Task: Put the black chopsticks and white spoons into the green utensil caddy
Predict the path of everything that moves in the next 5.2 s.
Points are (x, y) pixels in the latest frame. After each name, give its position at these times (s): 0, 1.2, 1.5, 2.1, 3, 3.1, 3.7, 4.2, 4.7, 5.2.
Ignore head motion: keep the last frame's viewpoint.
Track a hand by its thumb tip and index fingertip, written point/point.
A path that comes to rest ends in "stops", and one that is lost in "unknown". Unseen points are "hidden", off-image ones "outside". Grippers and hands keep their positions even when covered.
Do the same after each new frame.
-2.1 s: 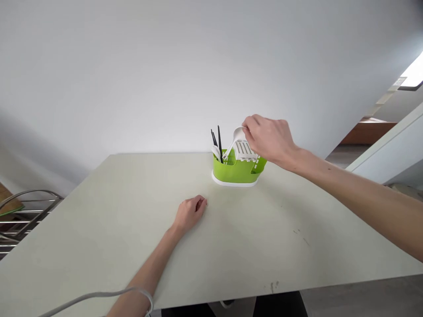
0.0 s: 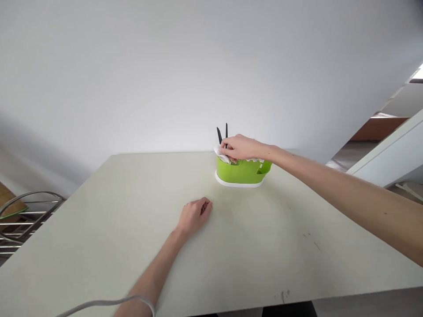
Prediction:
white spoon: (223, 155) (227, 150) (222, 152) (222, 146) (220, 153) (221, 154) (220, 150) stops
right hand: (222, 154)/(225, 158) (229, 150)/(233, 154) (232, 154)/(228, 156) (221, 146)/(224, 146) (220, 155)/(217, 156) (221, 155)/(218, 157) (224, 156)/(219, 151) (234, 166)/(223, 148) (260, 172)/(246, 163) (304, 210)/(299, 208)

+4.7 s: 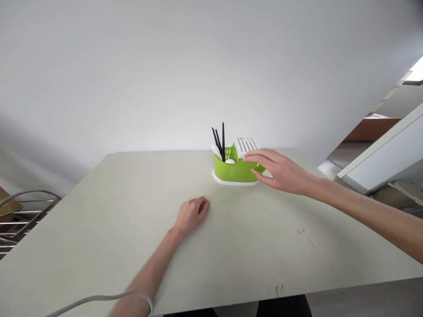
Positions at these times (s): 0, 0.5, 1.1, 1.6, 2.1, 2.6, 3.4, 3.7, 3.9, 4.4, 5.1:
green utensil caddy: (239, 166) (239, 166) (239, 166) (239, 166) (240, 166) (252, 167) (265, 164) stops
left hand: (208, 202)/(206, 210) (205, 197)/(205, 206) (200, 189)/(199, 199) (201, 191)/(200, 200) (201, 192)/(200, 202) (192, 195)/(191, 204) (181, 198)/(181, 206) (182, 199)/(182, 207) (183, 199)/(183, 207) (189, 205)/(186, 214) (188, 206)/(188, 211)
right hand: (256, 171)/(242, 163) (299, 208)/(294, 207) (296, 210)/(291, 210) (271, 194)/(270, 179) (250, 183)/(252, 171) (262, 181)/(267, 171) (270, 181)/(289, 169) (246, 199)/(250, 187) (229, 199)/(232, 188) (223, 197)/(225, 186) (224, 197)/(225, 187)

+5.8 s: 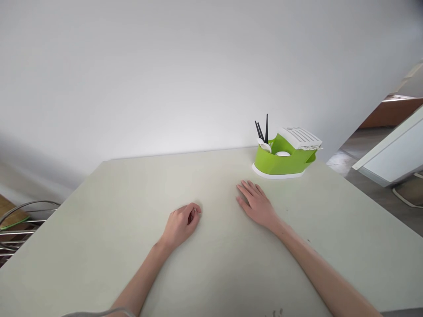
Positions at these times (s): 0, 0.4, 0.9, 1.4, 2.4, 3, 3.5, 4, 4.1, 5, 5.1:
green utensil caddy: (286, 157) (286, 157) (286, 157) (286, 157) (284, 159) (273, 158) (256, 165) (253, 172) stops
left hand: (194, 214)/(198, 216) (194, 214)/(196, 216) (189, 207)/(192, 207) (143, 194)/(161, 184) (146, 196)/(162, 188) (159, 195)/(170, 189) (177, 191)/(182, 186) (186, 189)/(189, 186) stops

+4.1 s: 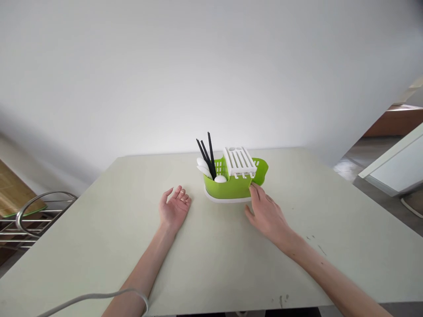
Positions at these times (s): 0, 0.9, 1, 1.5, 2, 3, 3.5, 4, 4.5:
bunch of black chopsticks: (208, 156) (208, 156) (208, 156) (208, 156) (208, 156) (212, 144) (141, 173) (120, 237) (123, 244)
left hand: (174, 190)/(178, 188) (174, 190)/(177, 188) (175, 190)/(177, 188) (176, 183)/(180, 183) (192, 133)/(188, 139) (195, 108)/(195, 119) (131, 124)/(113, 128) (152, 184)/(139, 188) (149, 192)/(150, 187)
right hand: (250, 205)/(246, 186) (247, 196)/(248, 190) (245, 195)/(247, 190) (250, 195)/(249, 184) (265, 187)/(269, 184) (261, 189)/(261, 187) (260, 191)/(260, 187) (260, 194)/(260, 189) (261, 195)/(261, 191)

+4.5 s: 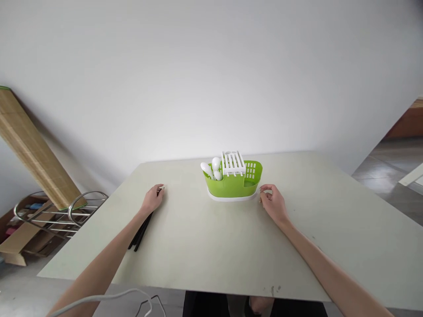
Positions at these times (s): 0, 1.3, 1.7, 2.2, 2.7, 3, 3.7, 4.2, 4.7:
bunch of black chopsticks: (142, 228) (160, 200) stops
bunch of white spoons: (212, 169) (212, 169) (216, 167) (217, 163) (217, 162) (214, 163) (191, 184) (168, 205) (171, 209)
left hand: (163, 189)/(164, 186) (207, 179)/(203, 160) (221, 175)/(219, 159) (221, 161)/(217, 155) (219, 158)/(217, 160) (218, 151)/(215, 158) unknown

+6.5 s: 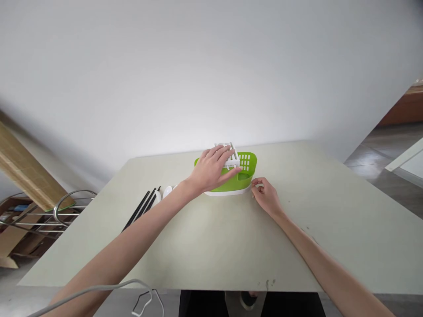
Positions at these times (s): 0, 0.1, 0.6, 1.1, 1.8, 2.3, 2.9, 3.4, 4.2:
green utensil caddy: (227, 172) (227, 171) (188, 163) (166, 164) (162, 164) stops
left hand: (239, 169)/(238, 153) (236, 169)/(235, 153) (189, 152)/(187, 143) (155, 157)/(158, 146) (217, 193)/(219, 193) (220, 191)/(217, 200) (216, 187)/(213, 197) stops

